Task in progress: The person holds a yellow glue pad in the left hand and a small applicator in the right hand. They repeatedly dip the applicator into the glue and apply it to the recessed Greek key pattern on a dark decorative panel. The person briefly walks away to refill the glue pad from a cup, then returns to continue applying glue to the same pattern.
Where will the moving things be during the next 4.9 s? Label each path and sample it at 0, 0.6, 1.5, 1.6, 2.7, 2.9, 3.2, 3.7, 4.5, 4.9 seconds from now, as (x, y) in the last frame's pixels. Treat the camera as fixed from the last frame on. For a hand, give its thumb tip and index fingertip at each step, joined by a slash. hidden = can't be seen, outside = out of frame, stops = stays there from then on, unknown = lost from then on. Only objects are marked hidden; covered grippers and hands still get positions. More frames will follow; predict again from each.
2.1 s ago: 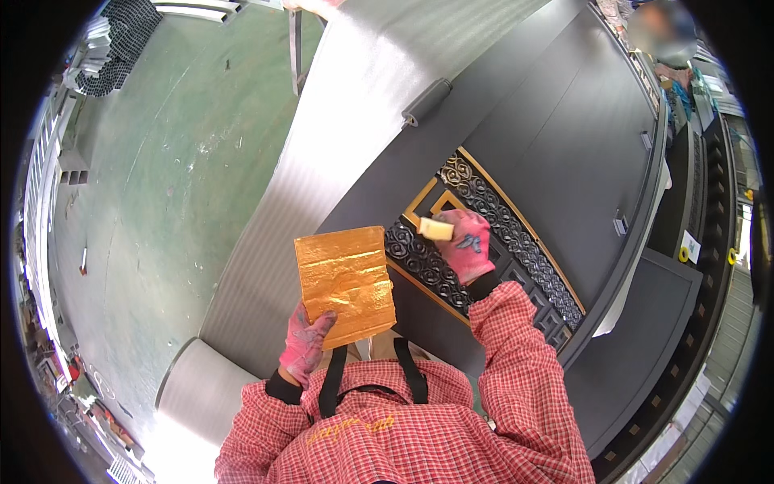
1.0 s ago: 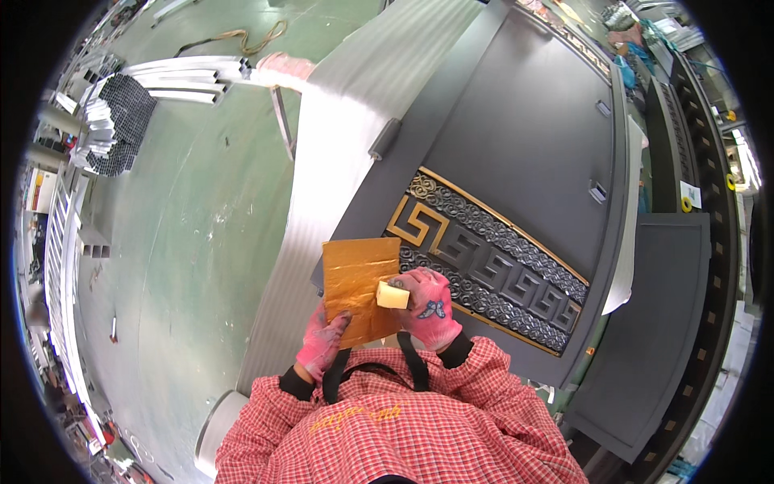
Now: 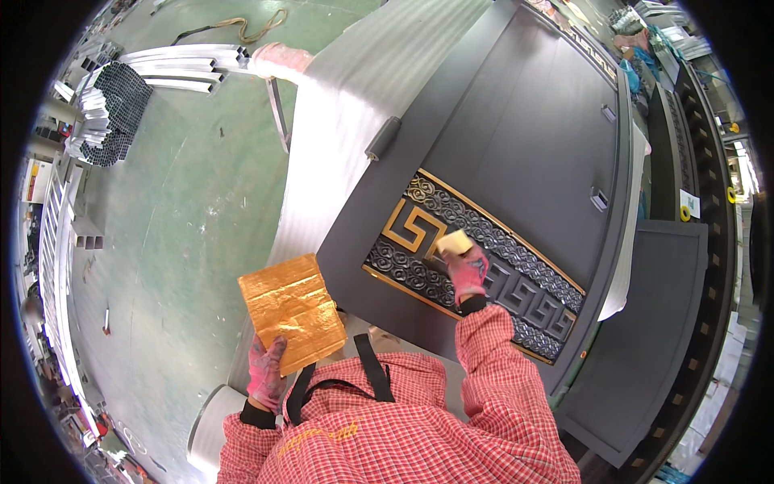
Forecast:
gold-coated cardboard pad: (293, 312) (295, 310) (321, 288) (334, 288) (522, 454) (538, 466) (575, 461) (617, 396) (635, 351) (610, 342)
small yellow sponge applicator: (455, 243) (444, 249) (481, 302) (491, 313) hidden hidden hidden hidden hidden hidden
left hand: (282, 339)/(274, 320) (286, 335)/(278, 317) (305, 316)/(303, 292) (311, 315)/(311, 290) (526, 452)/(524, 444) (547, 462)/(540, 455) (577, 461)/(572, 456) (608, 396)/(615, 392) (635, 352)/(636, 345) (610, 345)/(607, 339)
right hand: (444, 249)/(451, 243) (440, 257)/(446, 250) (477, 306)/(485, 300) (483, 317)/(494, 310) (517, 458)/(523, 447) (535, 454)/(539, 444) (561, 460)/(563, 450) (601, 434)/(596, 428) (602, 404)/(600, 403) (583, 377)/(585, 378)

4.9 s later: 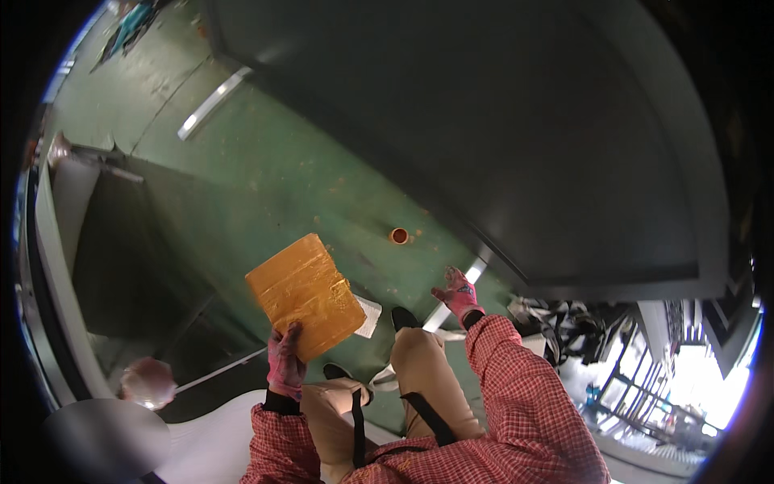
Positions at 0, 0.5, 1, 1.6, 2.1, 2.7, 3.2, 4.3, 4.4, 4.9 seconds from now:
gold-coated cardboard pad: (306, 296) (318, 276) (341, 268) (379, 258) (383, 256) (384, 256) (377, 258) (349, 259) (347, 260) (303, 344)
small gold-stained cup: (399, 236) (399, 236) (408, 238) (400, 254) (397, 255) (399, 255) (410, 248) (413, 251) (413, 251) hidden
left hand: (293, 326)/(293, 310) (315, 296)/(311, 287) (335, 285)/(332, 279) (372, 270)/(370, 263) (376, 269)/(376, 259) (376, 269)/(376, 260) (368, 270)/(367, 262) (342, 278)/(337, 270) (340, 283)/(335, 275) (308, 376)/(300, 344)
right hand: (431, 293)/(447, 270) (389, 246)/(405, 225) (400, 248)/(409, 229) (407, 262)/(399, 240) (408, 263)/(396, 243) (409, 262)/(397, 243) (415, 258)/(407, 235) (417, 281)/(416, 272) (414, 272)/(410, 262) (371, 299)/(350, 278)

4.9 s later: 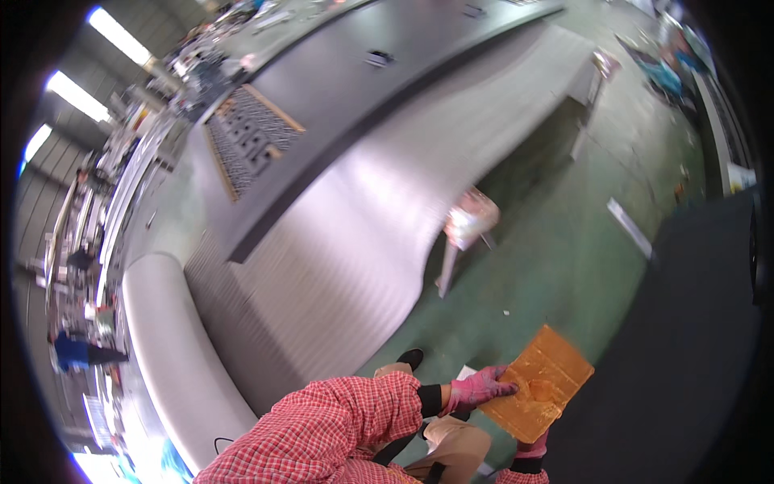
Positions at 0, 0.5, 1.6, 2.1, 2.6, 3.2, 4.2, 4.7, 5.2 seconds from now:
gold-coated cardboard pad: (537, 384) (478, 386) (183, 325) (142, 319) (125, 335) (123, 320) (133, 224) (157, 170) (173, 146)
small yellow sponge applicator: hidden hidden (277, 193) (234, 210) (176, 238) (131, 239) (127, 209) (155, 149) (184, 118)
left hand: (519, 389)/(526, 377) (437, 401)/(463, 369) (176, 344)/(192, 331) (136, 335)/(150, 323) (124, 354)/(129, 345) (116, 337)/(125, 330) (124, 236)/(133, 229) (146, 181)/(156, 177) (161, 156)/(170, 152)
right hand: (525, 413)/(535, 395) (532, 387)/(544, 354) (278, 205)/(288, 190) (241, 217)/(244, 212) (174, 244)/(180, 229) (127, 250)/(136, 238) (127, 211)/(129, 197) (154, 155)/(158, 142) (181, 123)/(188, 112)

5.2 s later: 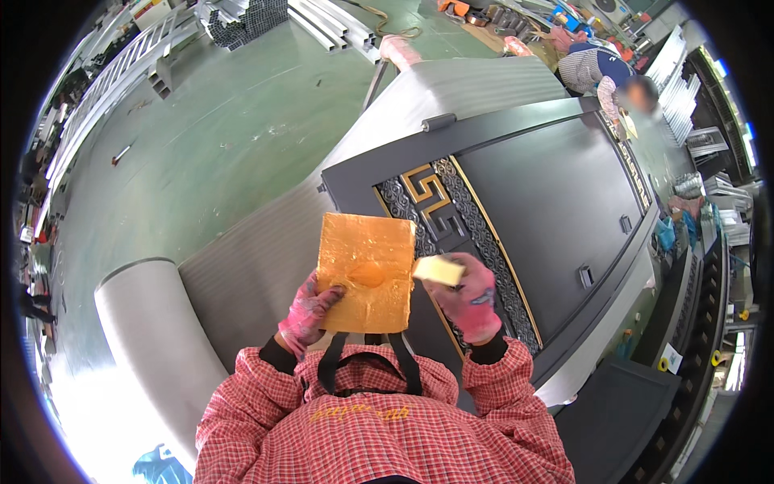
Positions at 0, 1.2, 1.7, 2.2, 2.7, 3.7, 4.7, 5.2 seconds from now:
gold-coated cardboard pad: (365, 273) (337, 204) (340, 208) (342, 207) (350, 215) (355, 222) (389, 226) (365, 219)
small yellow sponge applicator: (438, 271) (446, 226) (446, 224) (446, 231) (449, 243) (453, 243) (434, 229) (458, 241)
left hand: (341, 288)/(341, 265) (313, 213)/(310, 206) (312, 225)/(310, 206) (311, 226)/(310, 207) (320, 234)/(320, 212) (333, 236)/(330, 218) (364, 239)/(363, 222) (342, 229)/(341, 216)
right hand: (433, 281)/(443, 259) (439, 231)/(447, 225) (441, 230)/(447, 222) (441, 239)/(447, 229) (445, 250)/(450, 241) (455, 244)/(457, 234) (439, 233)/(438, 211) (456, 245)/(460, 233)

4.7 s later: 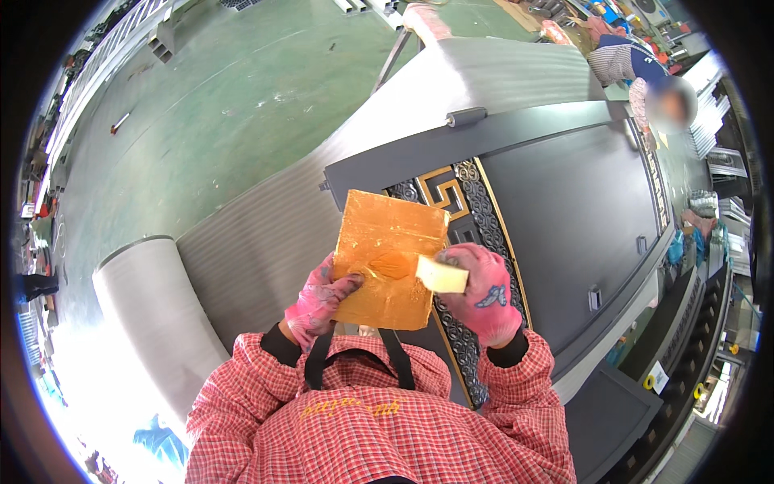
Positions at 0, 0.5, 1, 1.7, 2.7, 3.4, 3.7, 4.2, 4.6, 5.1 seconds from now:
gold-coated cardboard pad: (388, 260) (360, 249) (367, 245) (368, 242) (385, 245) (381, 249) (376, 244) stops
small yellow sponge applicator: (441, 276) (466, 258) (472, 252) (468, 244) (495, 251) (498, 236) (484, 239) (472, 235) (484, 228) (479, 225)
left hand: (357, 277)/(359, 250) (331, 266)/(332, 241) (334, 269)/(335, 238) (339, 262)/(338, 234) (353, 262)/(353, 236) (356, 263)/(356, 239) (344, 262)/(344, 236) stops
right hand: (446, 280)/(449, 256) (463, 261)/(470, 249) (473, 254)/(475, 244) (466, 249)/(470, 238) (483, 258)/(494, 243) (485, 245)/(494, 231) (479, 242)/(487, 234) (470, 241)/(475, 229) (482, 230)/(490, 223) (477, 228)/(483, 221)

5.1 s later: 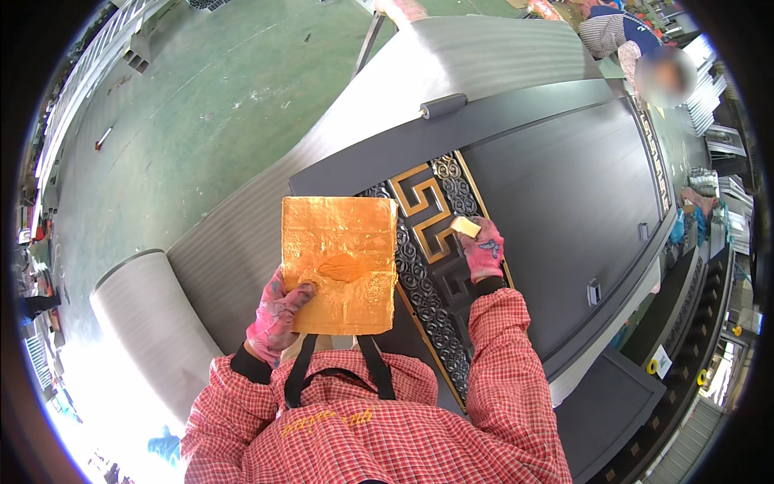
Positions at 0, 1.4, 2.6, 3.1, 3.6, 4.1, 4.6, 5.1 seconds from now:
gold-coated cardboard pad: (339, 265) (356, 269) (353, 269) (350, 272) (347, 272) (349, 273) (349, 271) (368, 265)
small yellow sponge applicator: (466, 226) (487, 236) (474, 248) (484, 252) (469, 258) (454, 268) (483, 271) (413, 293)
left hand: (305, 292)/(306, 260) (322, 292)/(325, 263) (320, 295)/(319, 264) (323, 293)/(321, 264) (316, 294)/(318, 266) (315, 299)/(320, 266) (316, 290)/(319, 262) (339, 278)/(346, 250)
right hand: (463, 230)/(470, 222) (481, 243)/(486, 229) (475, 249)/(476, 238) (479, 260)/(486, 249) (461, 267)/(471, 258) (446, 276)/(457, 269) (470, 278)/(482, 268) (407, 306)/(422, 283)

